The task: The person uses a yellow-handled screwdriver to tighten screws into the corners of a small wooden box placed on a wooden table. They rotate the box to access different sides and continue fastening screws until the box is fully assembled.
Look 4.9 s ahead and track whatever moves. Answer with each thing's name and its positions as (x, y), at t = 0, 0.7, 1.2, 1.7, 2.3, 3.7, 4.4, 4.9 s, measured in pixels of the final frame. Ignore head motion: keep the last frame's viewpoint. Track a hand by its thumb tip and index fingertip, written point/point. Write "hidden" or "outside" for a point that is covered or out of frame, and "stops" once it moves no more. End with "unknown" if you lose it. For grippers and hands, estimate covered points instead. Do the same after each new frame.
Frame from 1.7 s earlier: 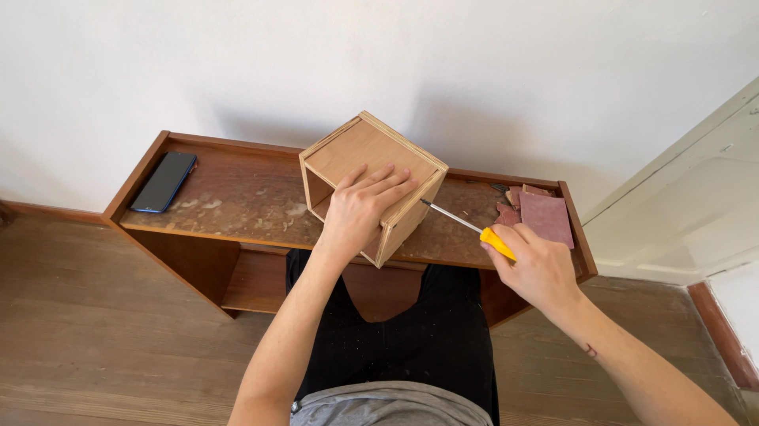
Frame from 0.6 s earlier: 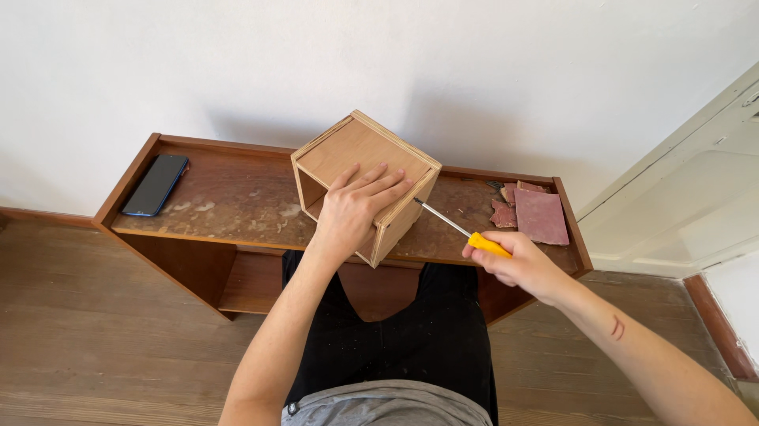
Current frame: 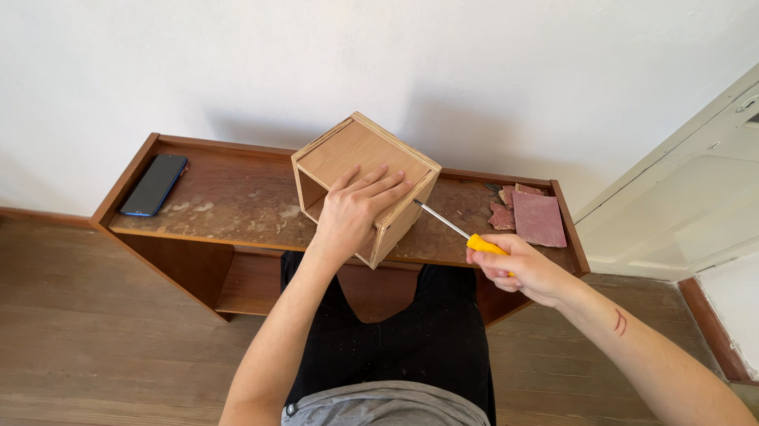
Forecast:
right hand: (473, 248)/(471, 260) (473, 248)/(474, 261) (479, 242)/(468, 255) (476, 244)/(464, 242) (475, 245)/(467, 259) (475, 249)/(461, 252) (470, 246)/(474, 238) (468, 243)/(472, 265)

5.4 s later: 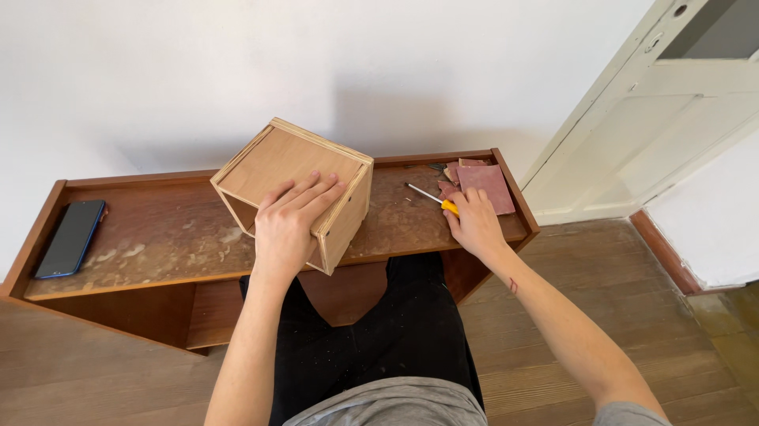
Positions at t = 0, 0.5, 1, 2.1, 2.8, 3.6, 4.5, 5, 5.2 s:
right hand: (447, 215)/(450, 203) (419, 170)/(412, 163) (409, 168)/(412, 165) (381, 181)/(382, 178) (376, 181)/(373, 179) (448, 225)/(460, 209) (445, 216)/(445, 207) (444, 219)/(445, 204) (447, 210)/(441, 208)

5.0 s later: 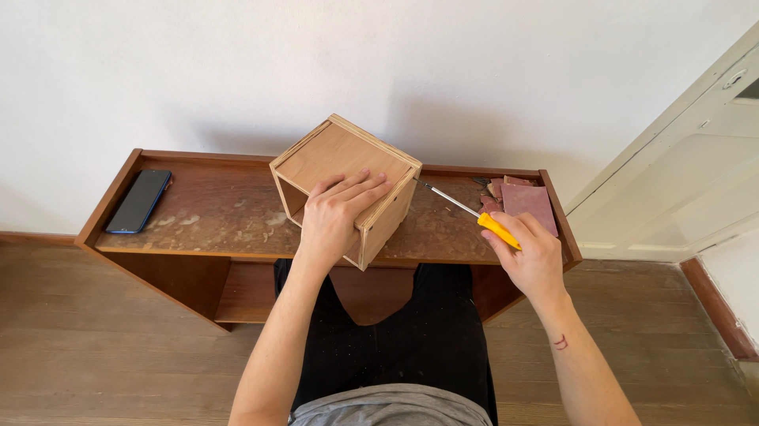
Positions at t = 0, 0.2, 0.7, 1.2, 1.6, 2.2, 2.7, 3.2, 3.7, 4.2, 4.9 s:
right hand: (486, 232)/(490, 217) (491, 223)/(485, 221) (493, 219)/(485, 222) (482, 226)/(481, 220) (492, 211)/(491, 205) (495, 215)/(481, 218) (492, 212)/(485, 227) (489, 209)/(479, 213) (483, 216)/(497, 209) (487, 218)/(487, 202) (481, 221)/(484, 205)

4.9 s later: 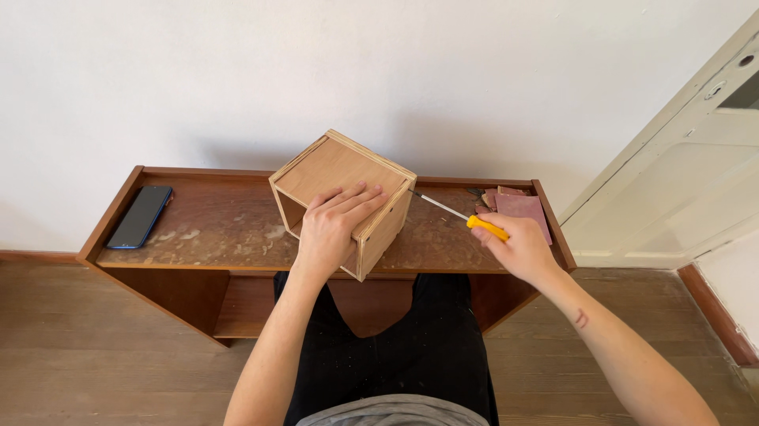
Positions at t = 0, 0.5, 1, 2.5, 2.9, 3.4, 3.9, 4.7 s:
yellow-handled screwdriver: (470, 220) (469, 219) (469, 218) (459, 236) (461, 235) (461, 233) (466, 228) (461, 233)
right hand: (473, 232)/(476, 217) (473, 229)/(476, 216) (473, 233)/(476, 218) (468, 239)/(460, 254) (469, 230)/(461, 253) (461, 245)/(462, 232) (468, 239)/(472, 226) (464, 240)/(465, 245)

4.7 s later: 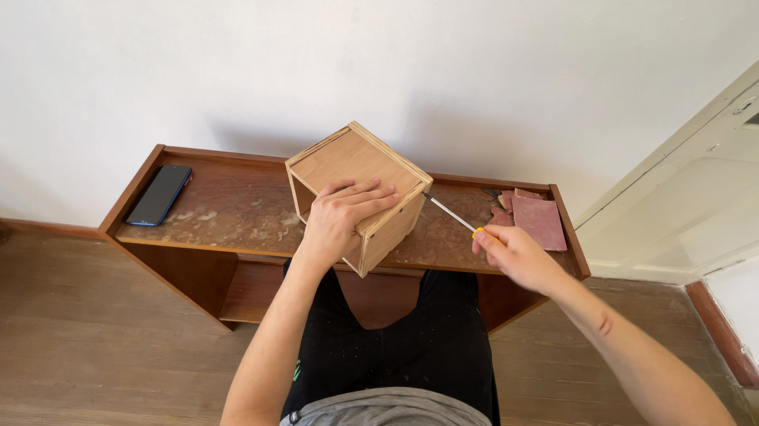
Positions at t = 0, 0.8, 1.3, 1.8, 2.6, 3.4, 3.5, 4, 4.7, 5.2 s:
right hand: (479, 238)/(478, 243) (472, 240)/(476, 252) (478, 227)/(479, 249) (483, 248)/(490, 229) (477, 248)/(472, 239) (482, 243)/(483, 227) (480, 241)/(486, 226) (477, 243)/(475, 245) (483, 230)/(476, 248) (479, 237)/(479, 251)

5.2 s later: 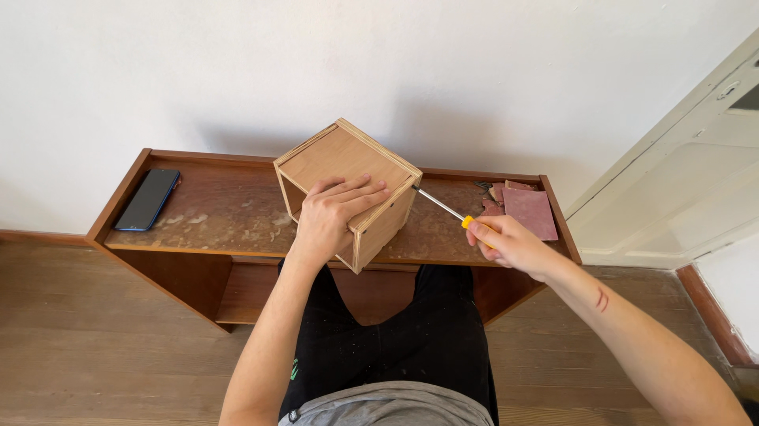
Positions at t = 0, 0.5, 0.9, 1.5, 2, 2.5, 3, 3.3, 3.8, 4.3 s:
right hand: (472, 228)/(472, 242) (467, 235)/(475, 232) (466, 235)/(463, 236) (466, 234)/(464, 243) (471, 219)/(470, 244) (468, 230)/(476, 230) (465, 223)/(464, 241) (466, 226)/(473, 220) (470, 214)/(470, 233) (468, 232)/(476, 232)

